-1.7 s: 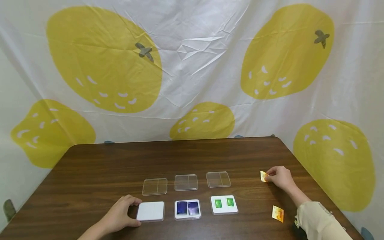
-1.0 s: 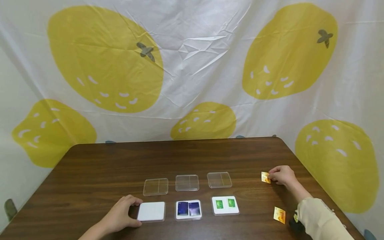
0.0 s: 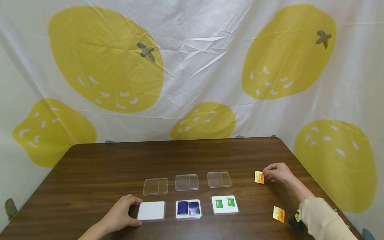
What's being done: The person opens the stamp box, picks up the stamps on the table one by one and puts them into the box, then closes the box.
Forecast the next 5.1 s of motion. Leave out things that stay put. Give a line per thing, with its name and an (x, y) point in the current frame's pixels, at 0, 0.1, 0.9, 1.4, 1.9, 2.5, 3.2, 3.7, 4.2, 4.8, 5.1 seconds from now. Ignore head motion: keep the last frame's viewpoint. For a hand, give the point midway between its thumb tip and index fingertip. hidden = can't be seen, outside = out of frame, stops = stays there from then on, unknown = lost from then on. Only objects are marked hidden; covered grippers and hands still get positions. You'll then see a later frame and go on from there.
orange and yellow stamp: (259, 177) (257, 177) (224, 180) (200, 187) (176, 197) (160, 206) (159, 209) stops
right hand: (261, 171) (258, 171) (227, 172) (205, 178) (182, 187) (166, 195) (167, 197) (167, 198) (166, 199) (165, 197) (174, 194)

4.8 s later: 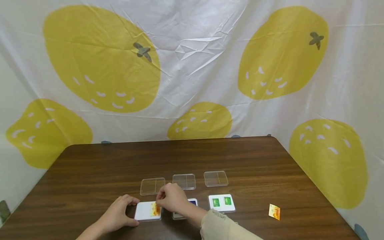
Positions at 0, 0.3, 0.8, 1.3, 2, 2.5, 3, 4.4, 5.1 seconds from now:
orange and yellow stamp: (274, 212) (274, 212) (274, 212) (274, 212) (274, 212) (274, 211) (274, 211) (245, 194) (195, 188)
right hand: (163, 196) (171, 194) (208, 185) (243, 186) (266, 192) (271, 203) (271, 205) (246, 184) (199, 179)

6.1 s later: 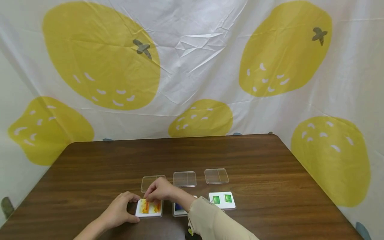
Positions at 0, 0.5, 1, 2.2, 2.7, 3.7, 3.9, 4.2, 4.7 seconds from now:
clear plastic lid: (153, 183) (153, 183) (153, 183) (153, 183) (154, 184) (149, 206) stops
right hand: (152, 195) (152, 196) (152, 195) (163, 178) (165, 180) (163, 202) stops

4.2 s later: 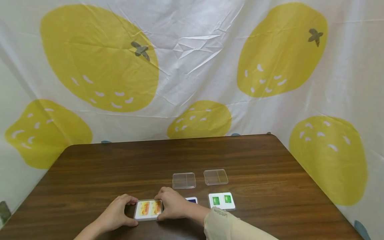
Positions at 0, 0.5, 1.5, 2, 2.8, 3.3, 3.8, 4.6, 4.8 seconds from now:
clear plastic lid: (184, 180) (184, 180) (184, 180) (185, 181) (186, 191) (185, 205) stops
left hand: (144, 208) (144, 208) (177, 201) (179, 203) stops
right hand: (160, 204) (160, 204) (193, 174) (193, 178) (198, 189) (197, 200) stops

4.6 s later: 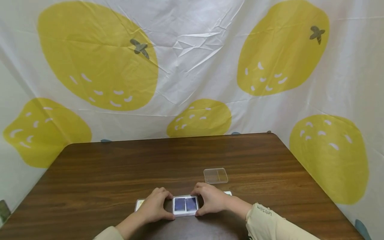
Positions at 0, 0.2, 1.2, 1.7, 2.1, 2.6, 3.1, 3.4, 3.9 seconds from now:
clear plastic lid: (185, 205) (185, 205) (178, 201) stops
clear plastic lid: (216, 175) (216, 175) (216, 175) (216, 176) (216, 177) (219, 180) (223, 197) (222, 200) (222, 201)
left hand: (178, 203) (178, 204) (197, 197) (211, 198) stops
right hand: (195, 201) (196, 201) (215, 173) (222, 170) (222, 174) (225, 178) (228, 191) (228, 194) (227, 195)

